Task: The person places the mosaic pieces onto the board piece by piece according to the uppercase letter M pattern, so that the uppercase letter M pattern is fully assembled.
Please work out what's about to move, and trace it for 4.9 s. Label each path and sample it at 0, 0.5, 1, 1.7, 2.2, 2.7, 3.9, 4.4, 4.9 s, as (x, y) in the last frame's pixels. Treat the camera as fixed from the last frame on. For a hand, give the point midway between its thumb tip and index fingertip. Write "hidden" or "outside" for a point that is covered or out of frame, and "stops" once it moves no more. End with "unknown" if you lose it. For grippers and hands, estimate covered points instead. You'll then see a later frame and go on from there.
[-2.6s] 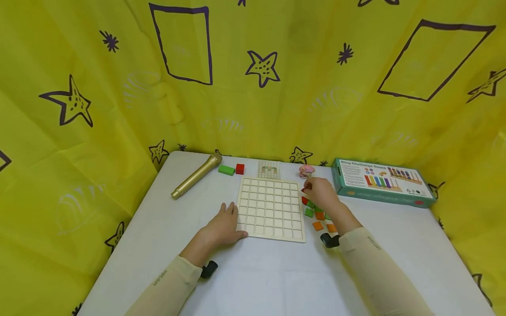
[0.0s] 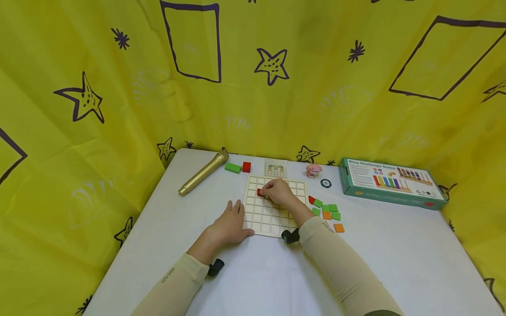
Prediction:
right hand: (265, 193) (266, 191) (262, 192) (262, 193) (263, 194) (271, 193) (311, 197) (318, 202) (320, 202)

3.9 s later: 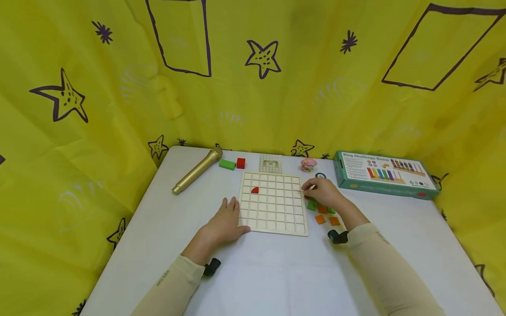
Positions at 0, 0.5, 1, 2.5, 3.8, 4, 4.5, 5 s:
green square mosaic piece: (313, 198) (313, 198) (313, 198) (290, 186) (263, 189) stops
right hand: (306, 192) (313, 196) (315, 197) (294, 185) (267, 188) stops

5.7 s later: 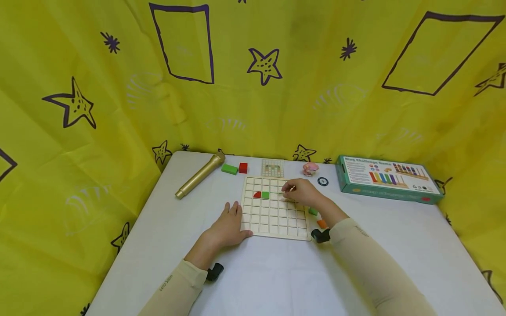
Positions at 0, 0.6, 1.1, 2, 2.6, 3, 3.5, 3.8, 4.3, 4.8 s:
orange square mosaic piece: (322, 224) (322, 224) (322, 224) (322, 223) (322, 223) (310, 211) (294, 201) (289, 197) (281, 194) (275, 195)
right hand: (287, 194) (306, 201) (319, 212) (325, 225) (325, 223) (314, 209) (299, 199) (293, 195) (286, 193) (281, 193)

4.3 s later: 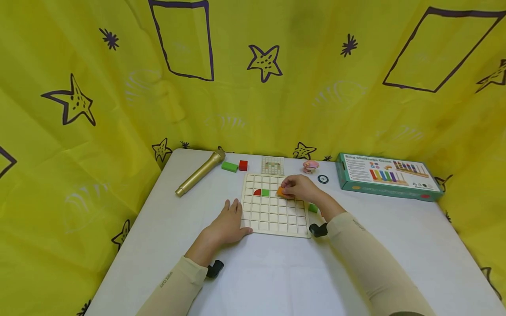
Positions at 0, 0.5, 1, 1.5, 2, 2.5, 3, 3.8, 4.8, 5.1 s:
right hand: (286, 191) (281, 191) (278, 192) (277, 193) (282, 190) (297, 189) (310, 194) (318, 206) (315, 206) (313, 199)

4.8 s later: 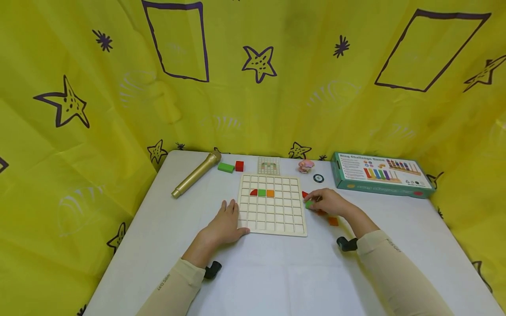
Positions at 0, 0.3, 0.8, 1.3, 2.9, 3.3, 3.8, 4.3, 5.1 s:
green square mosaic piece: (308, 205) (305, 199) (296, 196) (285, 193) (279, 194) stops
right hand: (311, 205) (309, 199) (300, 194) (289, 191) (282, 193) (286, 191) (299, 191) (307, 194) (306, 195)

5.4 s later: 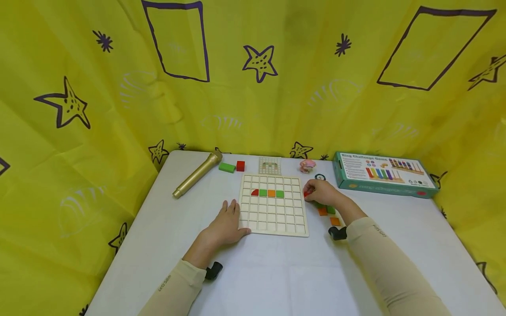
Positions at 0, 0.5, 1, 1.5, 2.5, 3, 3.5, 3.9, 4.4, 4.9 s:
red quarter-circle mosaic piece: (307, 193) (305, 187) (299, 185) (291, 189) (287, 194) stops
right hand: (308, 195) (308, 190) (301, 187) (294, 190) (291, 193) (291, 194) (290, 193) (289, 194) (295, 193) (305, 194)

